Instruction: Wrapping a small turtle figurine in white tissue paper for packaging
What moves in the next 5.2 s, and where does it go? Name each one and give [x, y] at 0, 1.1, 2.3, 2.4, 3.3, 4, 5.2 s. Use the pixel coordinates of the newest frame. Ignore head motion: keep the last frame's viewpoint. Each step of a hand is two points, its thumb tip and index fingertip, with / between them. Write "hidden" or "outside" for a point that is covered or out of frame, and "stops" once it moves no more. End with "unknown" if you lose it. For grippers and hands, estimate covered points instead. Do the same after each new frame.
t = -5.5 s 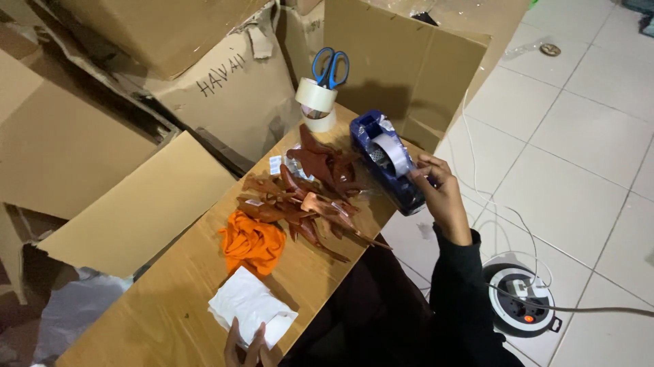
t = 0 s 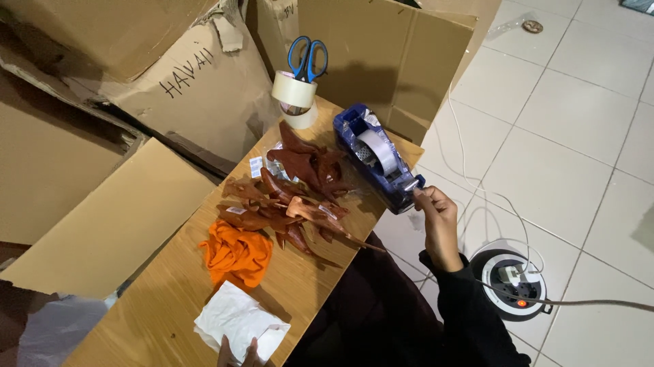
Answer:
left hand: [240, 337]/[231, 334] [250, 356]/[239, 341] [252, 345]/[243, 339] [253, 344]/[234, 338] [250, 345]/[238, 340] [256, 354]/[235, 340] [250, 350]/[251, 343]
right hand: [418, 190]/[419, 206] [418, 207]/[411, 206] [370, 227]/[387, 225] [379, 227]/[394, 231] [414, 185]/[412, 203] [442, 201]/[417, 216] [420, 185]/[416, 205]

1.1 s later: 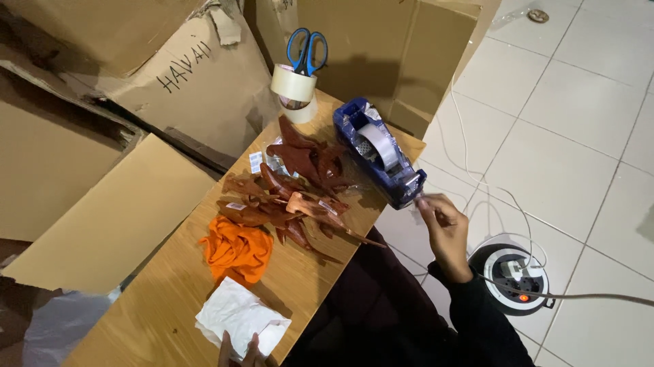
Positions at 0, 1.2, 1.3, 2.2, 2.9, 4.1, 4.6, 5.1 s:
right hand: [419, 203]/[412, 203] [371, 224]/[388, 222] [380, 224]/[396, 228] [416, 181]/[413, 200] [444, 197]/[419, 212] [421, 182]/[417, 202] stops

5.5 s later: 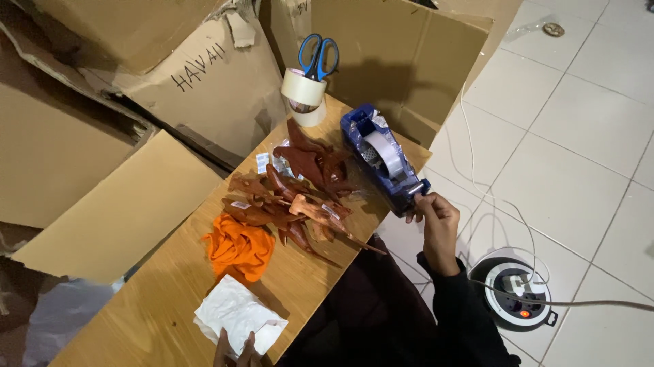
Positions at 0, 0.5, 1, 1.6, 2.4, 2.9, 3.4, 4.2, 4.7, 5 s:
white tissue paper parcel: [240, 316] [239, 312] [227, 319] [215, 331] [218, 325] [227, 323] [229, 323] [245, 341] [266, 362] outside
strip of clear tape: [418, 196] [375, 249] [257, 338] [227, 347] hidden hidden hidden hidden hidden hidden
left hand: [251, 342]/[249, 335] [249, 351]/[250, 335] [242, 352]/[239, 334] [236, 361]/[226, 346] [234, 362]/[239, 347] [238, 364]/[237, 346] [241, 363]/[234, 350] outside/[217, 357] outside outside
right hand: [418, 195]/[421, 215] [358, 267]/[356, 265] [268, 354]/[263, 334] [233, 353]/[241, 351] [246, 340]/[244, 343] [243, 337]/[257, 294] [247, 332]/[254, 294] [262, 353]/[257, 323] outside/[252, 354] outside/[248, 351]

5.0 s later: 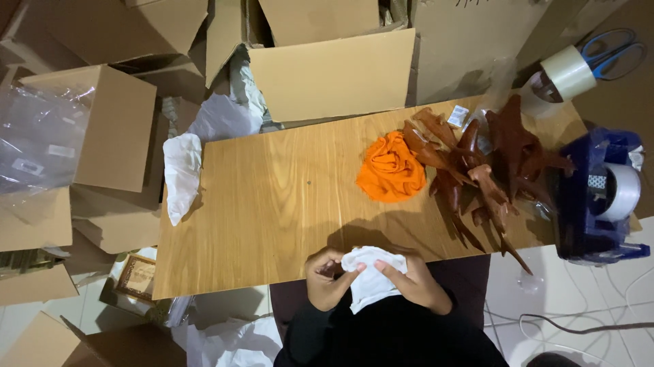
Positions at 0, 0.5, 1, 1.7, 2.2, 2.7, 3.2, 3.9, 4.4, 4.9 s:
white tissue paper parcel: [374, 276] [366, 269] [365, 269] [366, 257] [362, 251] [361, 258] [365, 261] stops
left hand: [364, 265]/[350, 268] [355, 250]/[356, 246] [351, 253]/[361, 246] [350, 245]/[355, 234] [341, 231]/[344, 219] [340, 235]/[351, 222] [354, 238]/[355, 230] [352, 248]/[360, 238] [356, 242]/[350, 229] [355, 242]/[355, 240]
right hand: [375, 262]/[369, 243] [384, 258]/[365, 227] [377, 259]/[355, 228] [369, 240]/[363, 233] [375, 221]/[371, 235] [362, 239]/[348, 219] [368, 236]/[357, 219] [374, 248]/[355, 229] [366, 246]/[356, 227] [365, 245]/[362, 244]

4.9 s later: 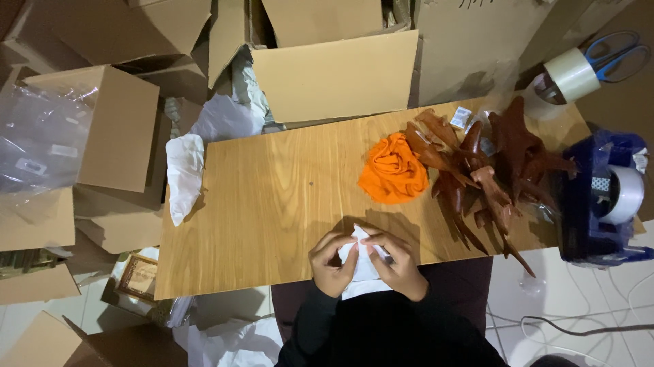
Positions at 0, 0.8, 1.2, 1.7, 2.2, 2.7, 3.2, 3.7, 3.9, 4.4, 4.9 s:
left hand: [357, 243]/[358, 241] [357, 245]/[357, 228] [361, 243]/[358, 227] [359, 243]/[348, 228] [366, 245]/[361, 231] [363, 246]/[359, 232] [362, 244]/[359, 232] [359, 247]/[352, 239] [362, 243]/[354, 232] [365, 240]/[356, 230] [358, 240]/[349, 227]
right hand: [367, 246]/[364, 245] [362, 246]/[376, 225] [358, 230]/[358, 218] [362, 222]/[361, 208] [363, 213]/[360, 207] [371, 223]/[368, 215] [384, 219]/[375, 215] outside outside [653, 230]/[637, 235] outside/[643, 278]

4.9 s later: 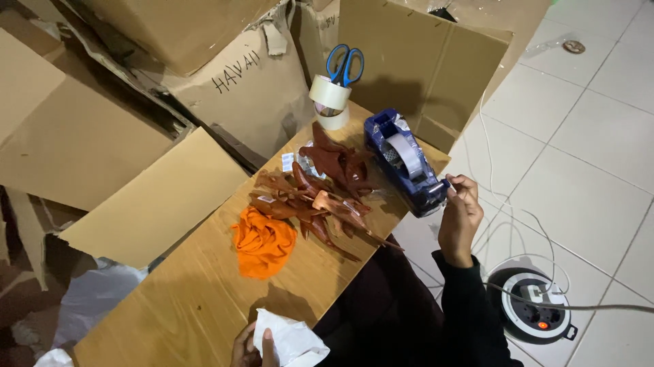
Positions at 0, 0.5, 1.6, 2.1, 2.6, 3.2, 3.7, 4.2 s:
white tissue paper parcel: [290, 339] [291, 340] [291, 340] [292, 339] [290, 343] [285, 345] [278, 351] [288, 355]
strip of clear tape: [448, 185] [444, 191] [443, 191] [442, 193] [449, 219] [270, 322] [255, 321] hidden
right hand: [451, 192]/[453, 209] [446, 191]/[436, 194] [445, 192]/[435, 189] [444, 195]/[436, 197] [450, 226]/[439, 232] [269, 322]/[285, 325] [257, 326]/[269, 327] [261, 327]/[280, 319]

